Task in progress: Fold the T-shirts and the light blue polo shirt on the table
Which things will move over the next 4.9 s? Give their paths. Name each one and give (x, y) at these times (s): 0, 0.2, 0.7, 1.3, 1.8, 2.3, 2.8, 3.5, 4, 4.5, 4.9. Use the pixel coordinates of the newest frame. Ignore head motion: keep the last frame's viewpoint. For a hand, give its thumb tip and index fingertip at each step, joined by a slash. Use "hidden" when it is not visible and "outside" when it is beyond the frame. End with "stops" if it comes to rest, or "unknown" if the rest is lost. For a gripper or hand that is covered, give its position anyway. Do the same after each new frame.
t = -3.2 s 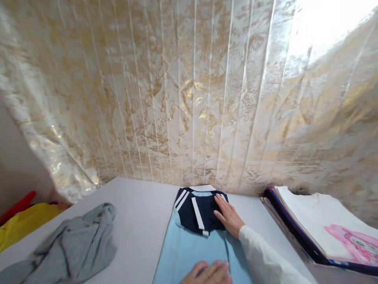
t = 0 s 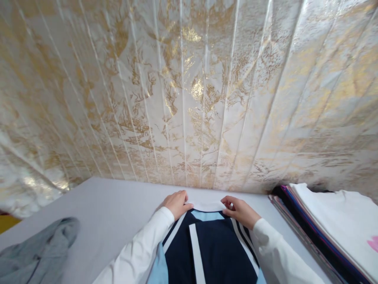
light blue polo shirt with navy sleeves: (208, 254) (209, 252) (207, 252) (210, 249) (213, 251) (213, 250) (211, 254) (207, 263) stops
left hand: (192, 205)/(189, 203) (191, 204)/(187, 206) (189, 199)/(186, 199) (205, 198)/(208, 193) (216, 196)/(214, 197) (220, 212)/(217, 212) (204, 216)/(199, 213) (199, 267)/(209, 235) (221, 259)/(226, 256) (227, 251)/(228, 258) (146, 179)/(145, 187)
right hand: (223, 210)/(221, 206) (221, 204)/(223, 210) (222, 209)/(222, 208) (229, 210)/(226, 209) (226, 203)/(227, 206) (240, 208)/(232, 210) (237, 203)/(235, 209) (223, 260)/(218, 226) (240, 243)/(232, 234) (241, 250)/(230, 234) (239, 248)/(233, 244)

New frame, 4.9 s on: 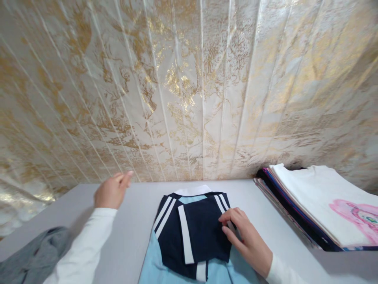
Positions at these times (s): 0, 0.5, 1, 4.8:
light blue polo shirt with navy sleeves: (198, 248) (198, 248) (196, 244) (219, 238)
left hand: (132, 179)/(133, 187) (161, 231)/(175, 217) (180, 217)/(181, 209) (216, 189)/(213, 189)
right hand: (225, 229)/(220, 226) (214, 250)/(207, 256) (209, 258)/(212, 265) (250, 213)/(244, 206)

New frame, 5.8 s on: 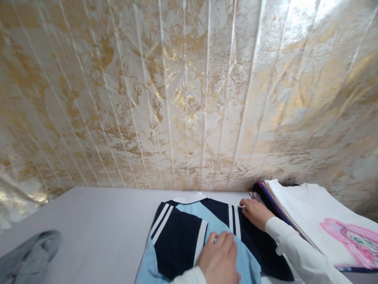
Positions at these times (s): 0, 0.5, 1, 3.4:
light blue polo shirt with navy sleeves: (198, 249) (200, 246) (194, 245) outside
left hand: (238, 264)/(234, 238) (239, 269)/(242, 261) unknown
right hand: (244, 211)/(240, 208) (231, 199)/(235, 204) (212, 202)/(206, 200) outside

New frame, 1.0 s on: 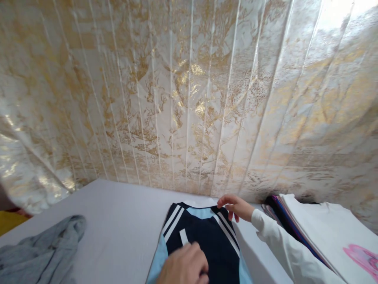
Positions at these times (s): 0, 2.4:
light blue polo shirt with navy sleeves: (204, 249) outside
right hand: (224, 209)/(217, 206) outside

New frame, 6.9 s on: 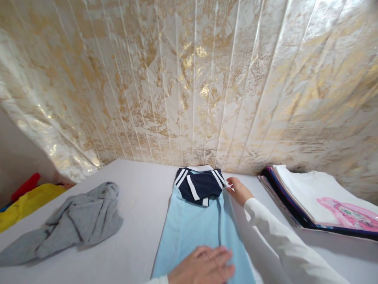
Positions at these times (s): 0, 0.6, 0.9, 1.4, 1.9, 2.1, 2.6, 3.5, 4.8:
light blue polo shirt with navy sleeves: (200, 222) (203, 254) (203, 254) (203, 254) (203, 254) (203, 254) (204, 207) (202, 211) (203, 217)
left hand: outside/(234, 274) (183, 233)/(184, 212) outside/(192, 268) unknown
right hand: (228, 189)/(225, 183) (227, 257)/(223, 228) outside/(220, 273) unknown

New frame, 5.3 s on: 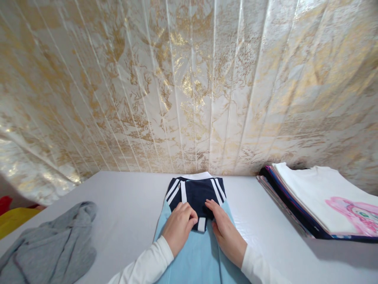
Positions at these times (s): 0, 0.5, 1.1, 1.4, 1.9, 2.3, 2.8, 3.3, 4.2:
light blue polo shirt with navy sleeves: (199, 237) (199, 237) (199, 237) (199, 237) (198, 228) (197, 227) (197, 230) stops
left hand: (194, 217)/(195, 222) (90, 170)/(94, 164) (186, 193)/(186, 181) (208, 205)/(214, 193) (226, 227)/(224, 204) (202, 199)/(202, 186) (185, 187)/(183, 181) (186, 186)/(187, 181) (188, 201)/(188, 183)
right hand: (217, 225)/(204, 205) (216, 218)/(209, 198) (228, 202)/(221, 188) (229, 188)/(224, 184) (220, 179)/(221, 182) (215, 184)/(212, 176) (202, 194)/(207, 182) (202, 195)/(207, 182) (200, 196)/(206, 182)

